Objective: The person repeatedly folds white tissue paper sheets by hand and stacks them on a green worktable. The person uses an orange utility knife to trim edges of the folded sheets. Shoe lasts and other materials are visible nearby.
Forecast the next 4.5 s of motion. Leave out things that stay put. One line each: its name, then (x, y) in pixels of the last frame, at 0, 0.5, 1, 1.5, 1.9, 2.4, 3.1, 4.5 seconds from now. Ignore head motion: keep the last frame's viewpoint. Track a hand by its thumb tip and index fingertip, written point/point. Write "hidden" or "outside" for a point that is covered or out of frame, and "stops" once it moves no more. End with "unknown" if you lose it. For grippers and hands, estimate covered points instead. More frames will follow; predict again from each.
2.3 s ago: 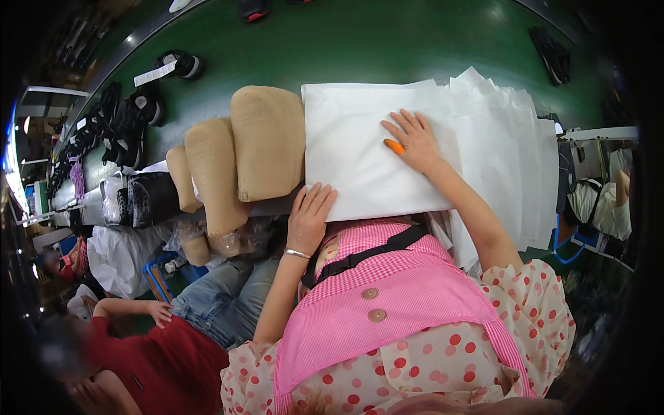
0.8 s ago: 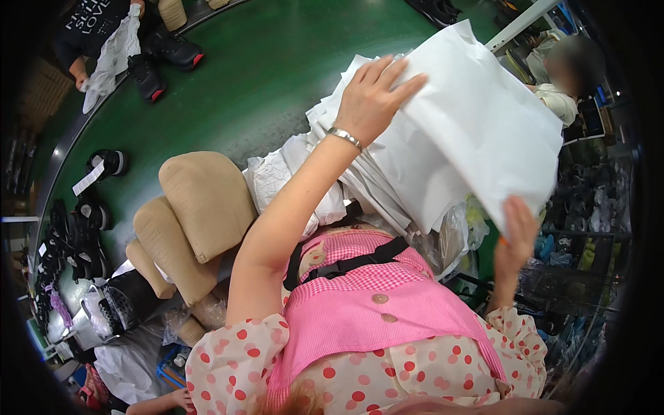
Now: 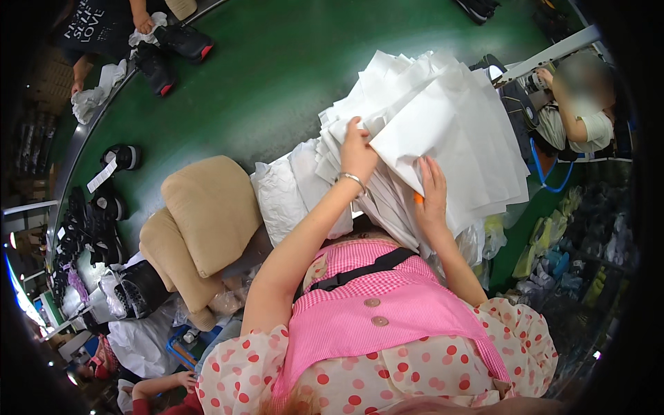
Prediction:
folded white tissue paper sheets: (441, 140) (438, 138) (415, 145) (405, 152) (403, 159) (402, 150) stops
left hand: (379, 140)/(363, 116) (389, 151)/(382, 148) (366, 153)/(358, 152) (360, 154)/(359, 157) (331, 178)/(323, 159) (304, 243)/(290, 221) (281, 275)/(280, 269) (297, 290)/(294, 286)
right hand: (421, 191)/(423, 162) (430, 189)/(429, 160) (393, 185)/(399, 159) (385, 192)/(391, 165) (372, 183)/(378, 160) (380, 174)/(384, 151) (381, 141)/(381, 123) (379, 141)/(379, 124)

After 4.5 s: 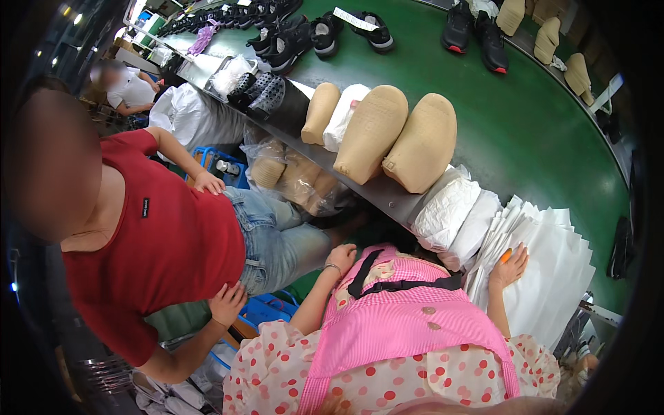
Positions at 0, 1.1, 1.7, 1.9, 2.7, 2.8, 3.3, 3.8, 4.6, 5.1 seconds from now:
left hand: (355, 251)/(355, 247) (353, 264)/(352, 262) (350, 265)/(350, 262) (354, 279)/(355, 276) (354, 290)/(355, 288) (353, 281)/(353, 279) (348, 265)/(349, 263) (354, 271)/(354, 269) (338, 247)/(334, 239) (321, 251)/(321, 248)

